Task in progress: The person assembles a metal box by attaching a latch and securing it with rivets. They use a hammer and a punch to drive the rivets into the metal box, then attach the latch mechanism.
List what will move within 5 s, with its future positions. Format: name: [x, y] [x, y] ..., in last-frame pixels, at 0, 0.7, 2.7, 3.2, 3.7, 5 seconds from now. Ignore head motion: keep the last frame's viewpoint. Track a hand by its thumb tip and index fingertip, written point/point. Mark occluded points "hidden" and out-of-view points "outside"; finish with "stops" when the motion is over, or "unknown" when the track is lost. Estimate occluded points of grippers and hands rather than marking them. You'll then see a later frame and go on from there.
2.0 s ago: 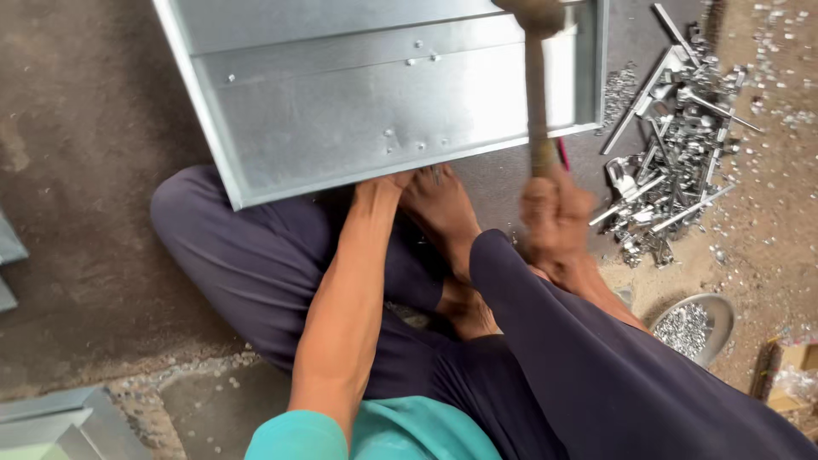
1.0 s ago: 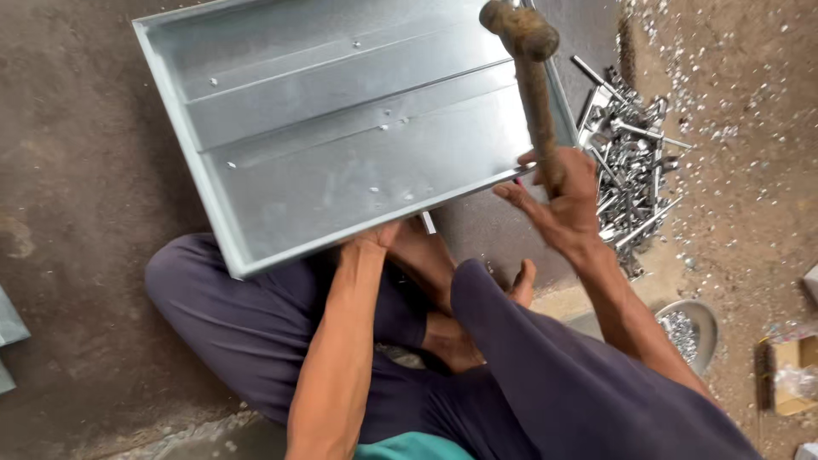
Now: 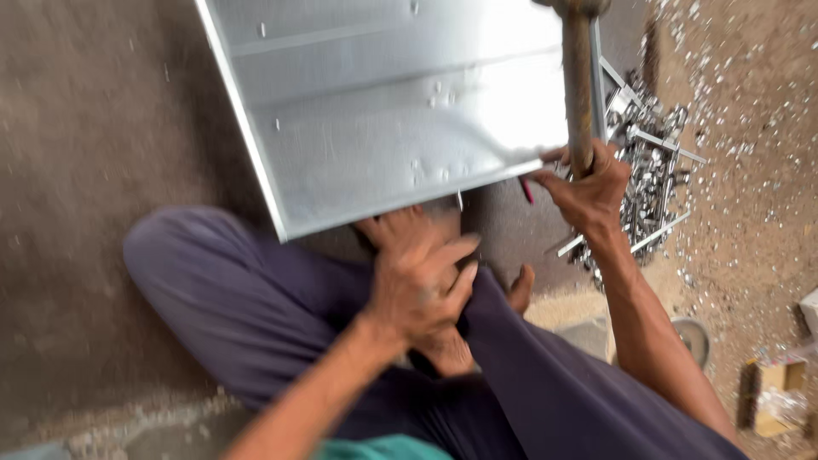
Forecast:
galvanized sheet-metal tray panel: [403, 83] [431, 70] hidden outside outside hidden
wooden-handled ball-peen hammer: [580, 83] [521, 113] hidden hidden hidden [637, 162]
left hand: [473, 266]/[481, 211] [397, 189]/[450, 129] unknown
right hand: [534, 165]/[555, 157] [533, 204]/[522, 225] [134, 267]/[139, 241] outside unknown

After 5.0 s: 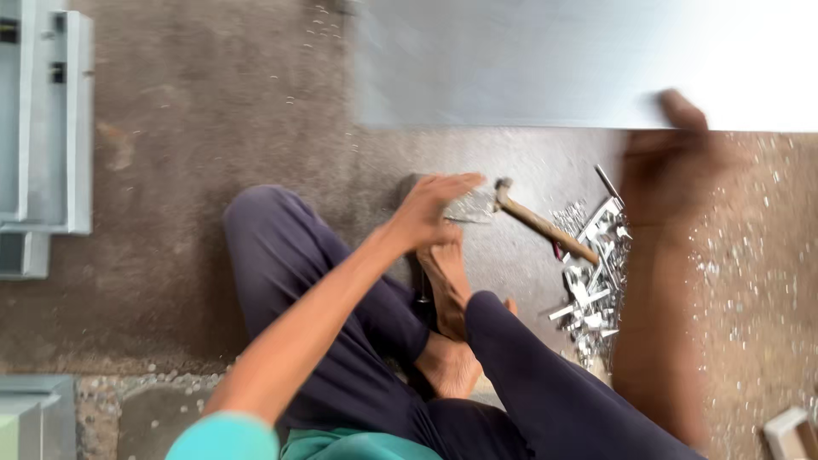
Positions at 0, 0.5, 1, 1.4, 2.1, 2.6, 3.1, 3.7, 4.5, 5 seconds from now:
galvanized sheet-metal tray panel: [575, 57] [474, 153] [505, 158] stops
wooden-handled ball-peen hammer: [543, 226] [543, 226] [543, 226] [543, 226] [543, 226] [619, 257] [637, 331] [600, 351] [612, 346] [612, 346]
left hand: [465, 232]/[485, 172] [403, 214]/[387, 188] [497, 282]/[490, 277] [575, 335]/[589, 306] [570, 292]/[576, 287] [556, 261]/[564, 245] [553, 269]/[558, 255] [562, 303]/[569, 291] [562, 307]/[557, 306] [567, 253]/[568, 244]
right hand: [639, 125]/[640, 150] [551, 225]/[537, 229] [615, 312]/[618, 304] [596, 346]/[605, 336] [601, 284]/[608, 276] [594, 281]/[599, 273] [592, 367]/[595, 351] [565, 394]/[571, 379] [568, 332]/[576, 329] [623, 292]/[625, 286]

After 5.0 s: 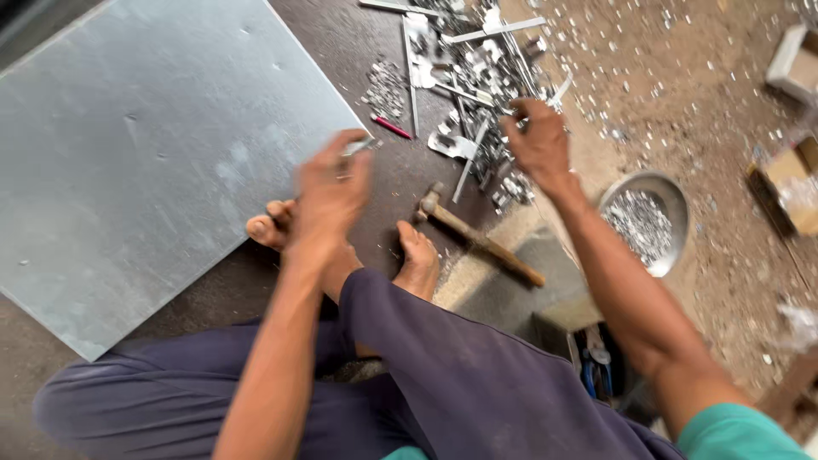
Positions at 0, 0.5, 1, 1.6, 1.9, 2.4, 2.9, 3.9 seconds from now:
steel latch bolt with hasp handle: hidden hidden hidden [373, 83] [308, 106] [314, 145] [298, 201] [229, 161]
small steel latch bracket: hidden [234, 171] [234, 171] [226, 176] [223, 158] [301, 157] [300, 222] [216, 185]
small steel latch bracket: hidden [231, 90] [231, 90] [231, 90] [231, 90] [207, 91] [267, 120] [234, 88]
left hand: [367, 158]/[368, 142] [207, 142]/[172, 102] [217, 176]/[196, 154] [233, 185]/[221, 168] [234, 165]/[222, 147] [220, 93]/[189, 71] [226, 123]/[248, 123] [204, 245]/[189, 232]
right hand: [504, 118]/[508, 106] [557, 27]/[546, 1] [530, 78]/[533, 66] [384, 125]/[383, 126] [324, 138]/[324, 150] [350, 139]/[349, 152] [323, 178]/[324, 188] [259, 160]/[252, 150]

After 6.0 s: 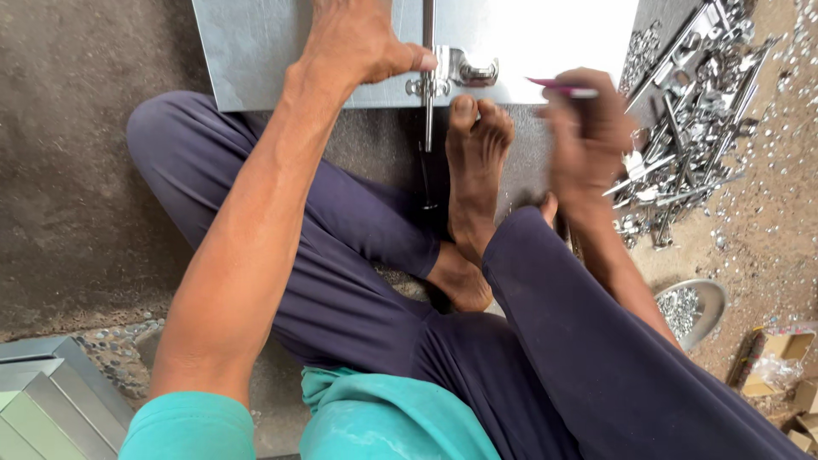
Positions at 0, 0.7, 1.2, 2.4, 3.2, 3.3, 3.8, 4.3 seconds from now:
pink marker pen: [562, 87] [459, 84] [418, 80] hidden [448, 88] [493, 64] [520, 88] [504, 86]
steel latch bolt with hasp handle: [432, 64] [433, 54] [430, 45] [430, 54] [430, 64] [422, 64] [430, 70] [364, 68]
left hand: [432, 63]/[394, 12] [433, 55]/[390, 45] [431, 51]/[392, 33] [431, 54]/[398, 10] [406, 18]/[406, 15] [395, 3]/[395, 15] [408, 55]/[414, 29] [471, 83]/[474, 49]
right hand: [559, 86]/[564, 75] [457, 85]/[457, 70] [436, 81]/[431, 68] outside [480, 91]/[477, 78] [509, 70]/[506, 58] [522, 91]/[523, 80] [507, 90]/[511, 78]

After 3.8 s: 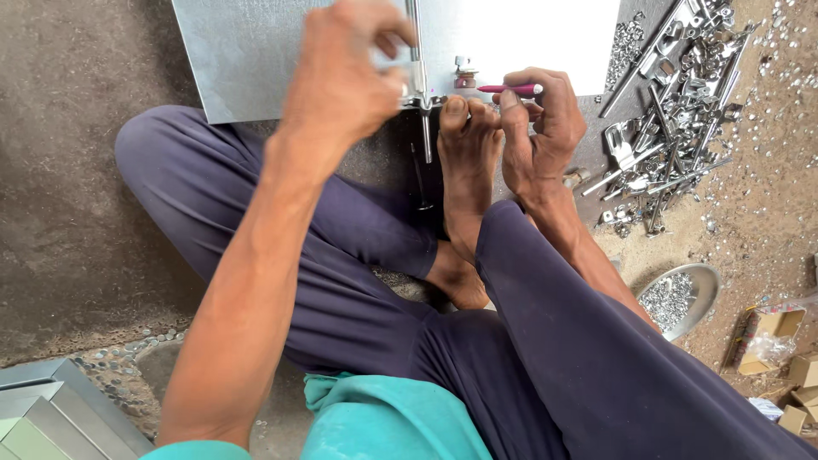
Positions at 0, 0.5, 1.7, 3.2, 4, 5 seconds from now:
galvanized sheet-metal tray panel: [403, 32] [403, 32] [403, 32] [477, 46] [443, 17] [443, 17]
wooden-handled ball-peen hammer: [575, 180] [575, 180] [575, 180] [575, 180] [560, 231] [667, 175]
pink marker pen: [509, 89] [494, 89] hidden [608, 113] stops
steel latch bolt with hasp handle: [419, 74] [353, 74] [322, 78] outside stops
small steel latch bracket: [464, 73] [464, 71] [632, 105] stops
dark steel punch with round head: [419, 179] [419, 179] [419, 179] [419, 179] hidden [473, 61]
left hand: [396, 60]/[402, 34] [460, 84]/[461, 51] [393, 54]/outside [362, 62]/[360, 72] [377, 193]/[382, 192] [473, 74]/[474, 48]
right hand: [511, 91]/[511, 81] [496, 91]/[499, 79] [528, 155]/[537, 141] [640, 71]/[629, 109] [543, 210]/[562, 200] [632, 233]/[619, 212]

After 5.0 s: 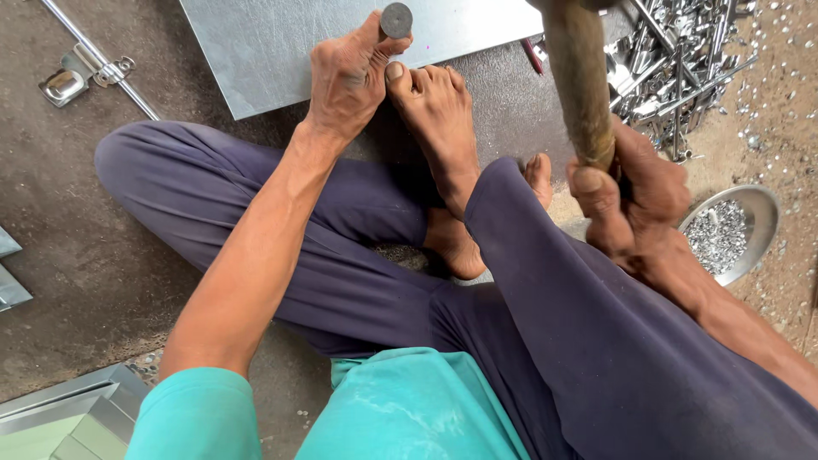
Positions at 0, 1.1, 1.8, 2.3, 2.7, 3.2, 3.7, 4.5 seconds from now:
wooden-handled ball-peen hammer: [582, 89] [623, 91] [549, 67] [530, 45] [566, 51] [678, 78] [562, 66] [435, 47]
dark steel punch with round head: [394, 28] [434, 11] outside outside outside [446, 7] outside outside
left hand: [401, 41]/[395, 15] [441, 29]/outside outside outside outside [450, 27]/[449, 0] [448, 10]/outside outside
right hand: [578, 161]/[571, 142] [590, 158]/[585, 135] [562, 148]/[560, 126] [569, 125]/[557, 128] [575, 142]/[570, 117] [628, 134]/[598, 137] [577, 152]/[571, 146] [470, 115]/[466, 107]

